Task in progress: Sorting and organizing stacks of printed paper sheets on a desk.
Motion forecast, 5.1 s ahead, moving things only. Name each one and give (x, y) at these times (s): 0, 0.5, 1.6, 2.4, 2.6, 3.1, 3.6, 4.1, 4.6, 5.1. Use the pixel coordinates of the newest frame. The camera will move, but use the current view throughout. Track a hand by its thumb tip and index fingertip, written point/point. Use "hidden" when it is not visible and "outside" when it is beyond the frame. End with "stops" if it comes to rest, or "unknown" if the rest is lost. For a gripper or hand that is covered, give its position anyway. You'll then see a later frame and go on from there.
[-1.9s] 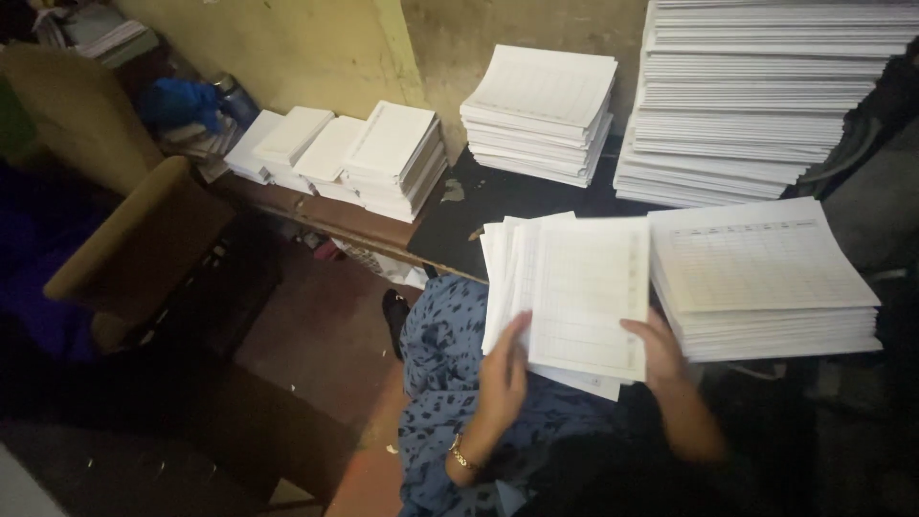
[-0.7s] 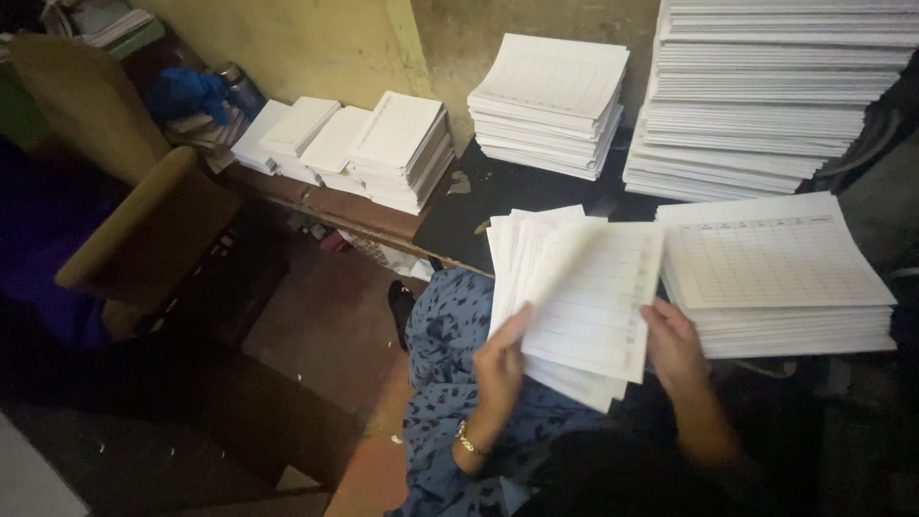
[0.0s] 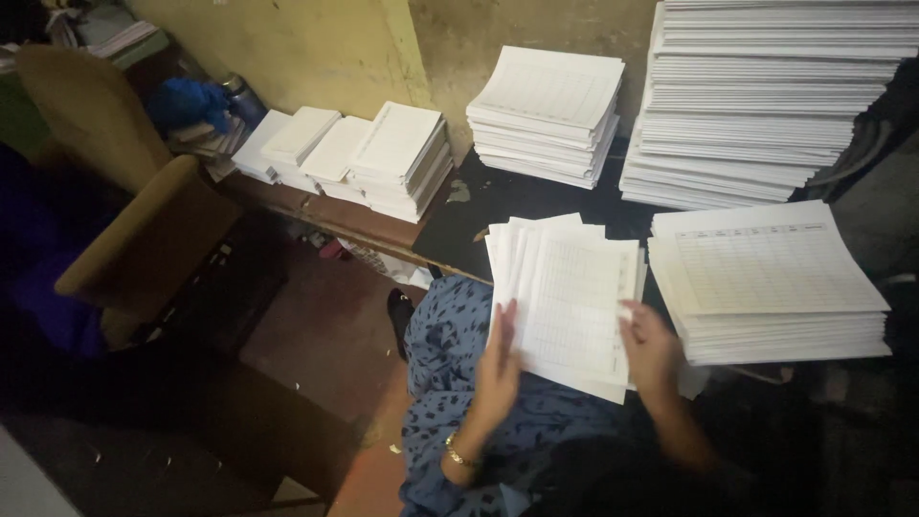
bundle of folded printed sheets: (566, 304) (564, 307) (559, 214) (563, 216) (567, 208) (568, 200) (571, 203) (574, 203) (572, 206) (572, 224)
left hand: (518, 347)/(495, 305) (533, 308)/(511, 304) (528, 251)/(464, 170) (503, 246)/(479, 165) (478, 224)/(487, 149) (461, 200)/(496, 148) (460, 186)/(489, 139) (482, 147)/(534, 128) (545, 284)/(482, 184) (532, 252)/(508, 168)
right hand: (620, 326)/(624, 305) (585, 336)/(599, 310) (602, 245)/(657, 209) (591, 245)/(631, 213) (583, 245)/(631, 204) (581, 242)/(620, 208) (583, 241)/(617, 212) (586, 239)/(620, 216) (589, 245)/(621, 226) (599, 243)/(619, 227)

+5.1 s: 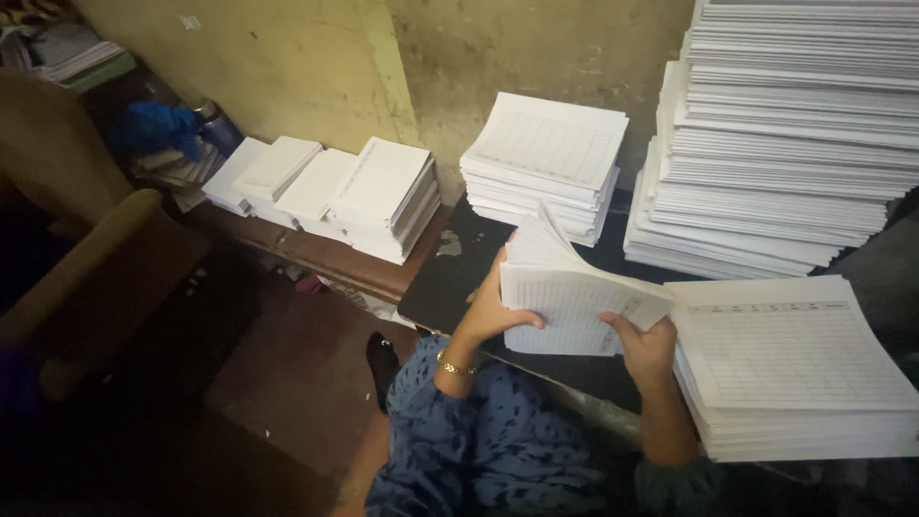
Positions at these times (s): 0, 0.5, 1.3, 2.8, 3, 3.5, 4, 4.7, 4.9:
left hand: (535, 330)/(507, 231) (538, 302)/(515, 251) (432, 306)/(472, 227) (484, 297)/(496, 216) (461, 305)/(484, 211) (545, 368)/(480, 241) (531, 328)/(517, 265) (517, 319)/(518, 281) (515, 309)/(512, 280)
right hand: (605, 313)/(625, 295) (609, 313)/(627, 305) (608, 305)/(624, 316) (602, 316)/(617, 304) (602, 317)/(619, 304) (604, 316)/(620, 310) (606, 318)/(620, 307) (629, 316)/(634, 303) (625, 313)/(630, 295)

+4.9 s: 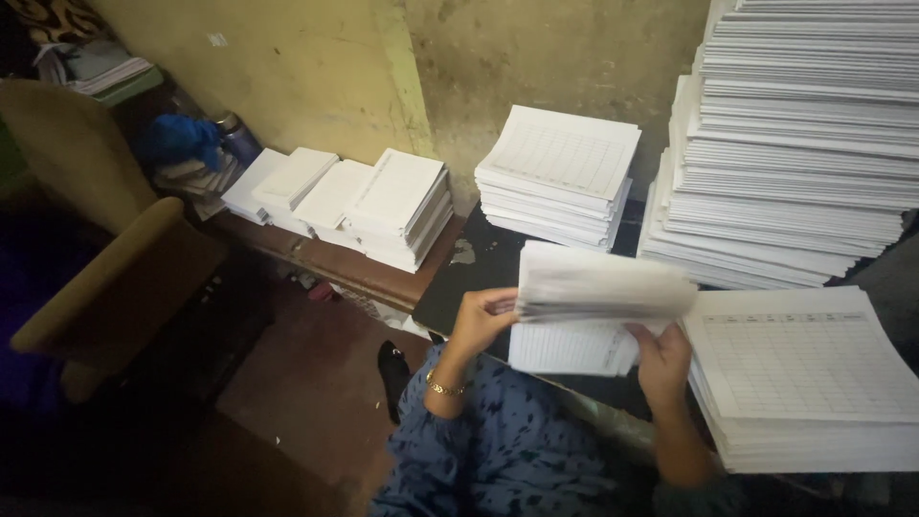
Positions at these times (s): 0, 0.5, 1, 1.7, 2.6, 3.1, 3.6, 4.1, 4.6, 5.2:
bundle of folded printed sheets: (595, 302) (563, 334) (500, 425) (524, 424) (540, 439) (544, 424) (546, 418) (548, 431) (566, 347) (582, 310)
left hand: (530, 319)/(527, 290) (503, 343)/(510, 336) (505, 428)/(516, 416) (518, 419)/(527, 415) (515, 424)/(515, 423) (491, 406)/(502, 400) (474, 404)/(488, 397) (540, 424)/(559, 406) (491, 332)/(495, 316) (526, 306)/(525, 285)
right hand: (640, 325)/(645, 307) (591, 373)/(593, 361) (531, 429)/(521, 407) (588, 427)/(577, 412) (600, 410)/(577, 408) (614, 405)/(579, 392) (616, 406)/(588, 393) (585, 427)/(568, 420) (600, 380)/(651, 321) (618, 332)/(628, 342)

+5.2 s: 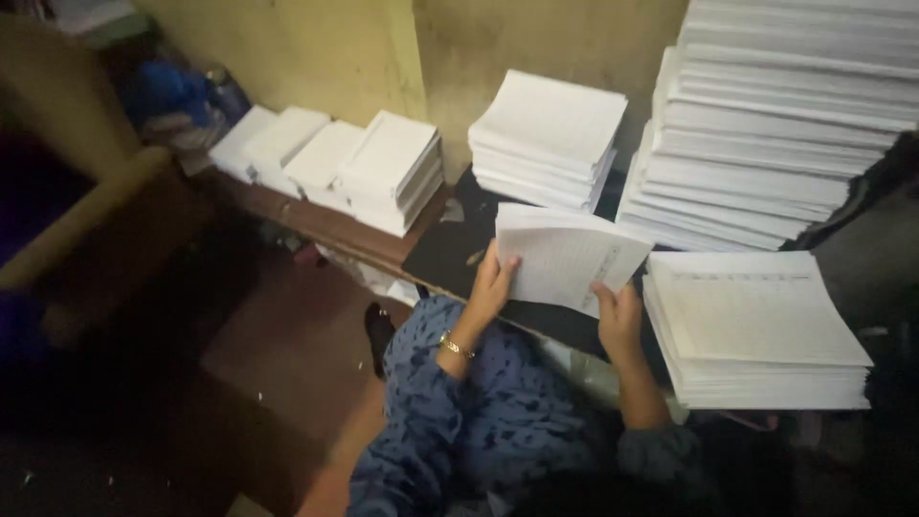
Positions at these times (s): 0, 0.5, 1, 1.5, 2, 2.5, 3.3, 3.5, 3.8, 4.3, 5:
bundle of folded printed sheets: (566, 260) (560, 257) (565, 261) (568, 262) (564, 259) (568, 257) (513, 311) (473, 372) (481, 416) (497, 407) (528, 385)
left hand: (514, 256)/(515, 237) (507, 259)/(498, 224) (508, 262)/(506, 230) (499, 268)/(494, 199) (533, 283)/(486, 192) (517, 273)/(509, 242) (450, 301)/(453, 291) (475, 358)/(464, 355) (469, 402)/(474, 396) (481, 380)/(495, 375) (464, 353)/(463, 363)
right hand: (596, 279)/(605, 288) (591, 289)/(604, 272) (595, 285)/(605, 270) (591, 286)/(599, 275) (592, 288)/(597, 275) (595, 277)/(603, 266) (554, 382)/(567, 380) (485, 385)/(479, 339) (505, 385)/(495, 378) (540, 368)/(535, 369) (586, 339)/(570, 338)

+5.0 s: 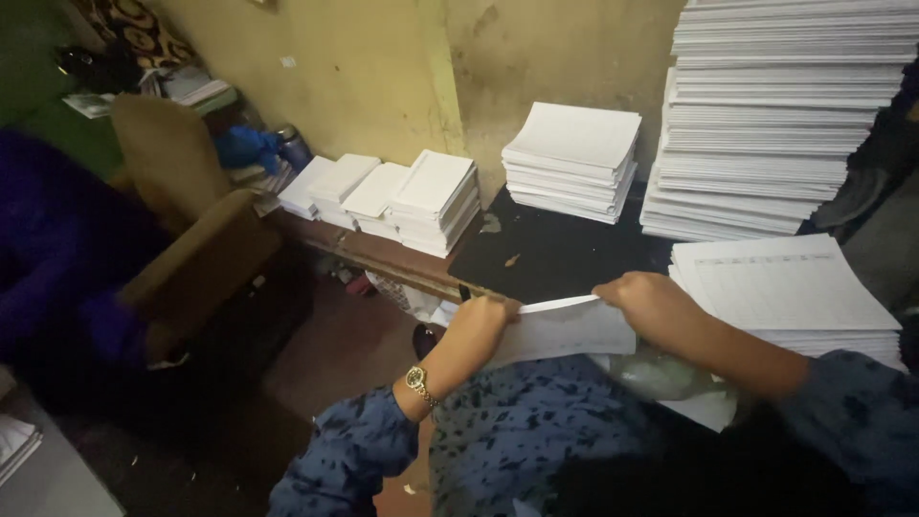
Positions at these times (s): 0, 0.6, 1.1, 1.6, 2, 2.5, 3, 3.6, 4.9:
bundle of folded printed sheets: (560, 327) (566, 326) (552, 328) (562, 319) (536, 174) (590, 156) (586, 132) (577, 132) (577, 132)
folded printed sheet: (778, 284) (778, 284) (778, 284) (778, 284) (778, 284) (778, 284) (778, 284) (769, 285) (747, 275)
left hand: (505, 315)/(505, 324) (502, 303)/(502, 304) (465, 277)/(474, 263) (517, 346)/(516, 328) (508, 195)/(499, 192) (576, 168)/(568, 177) (566, 153)/(547, 158) (671, 304)/(676, 296) (670, 300)/(677, 308)
right hand: (610, 300)/(597, 301) (622, 293)/(612, 287) (616, 295)/(605, 283) (638, 306)/(628, 294) (734, 427)/(689, 396) (743, 367)/(742, 361) (785, 439)/(745, 435) (763, 332)/(764, 297) (768, 323)/(763, 290)

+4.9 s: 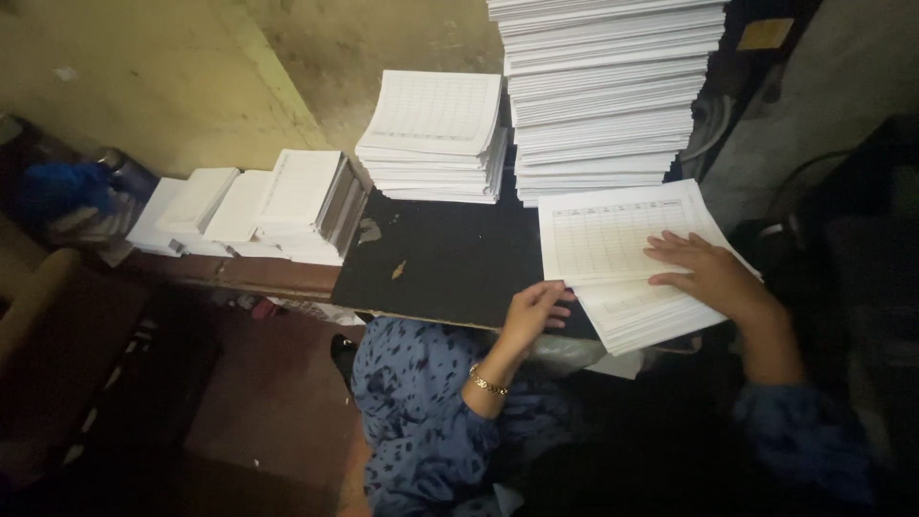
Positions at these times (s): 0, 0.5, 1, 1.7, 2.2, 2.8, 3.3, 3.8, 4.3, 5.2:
folded printed sheet: (626, 241) (623, 256) (529, 294) (463, 323) (460, 319) (459, 317) (455, 310) (456, 310) (439, 310) (468, 315)
folded printed sheet: hidden hidden (649, 239) (649, 239) (649, 239) (649, 239) (648, 240) (581, 268) (496, 310) (481, 311)
left hand: (560, 284)/(569, 288) (564, 279)/(569, 281) (495, 325)/(484, 310) (422, 342)/(428, 339) (459, 359)/(426, 330) (471, 371)/(475, 353) (452, 370)/(426, 328) (427, 363)/(430, 389) (430, 374)/(441, 377) (447, 359)/(452, 351)
right hand: (653, 284)/(644, 251) (682, 300)/(654, 270) (512, 390)/(513, 370) (519, 340)/(522, 313) (510, 336)/(507, 317) (523, 324)/(506, 316) (618, 288)/(636, 257) (578, 325)/(563, 314) (472, 358)/(461, 336) (527, 331)/(526, 301)

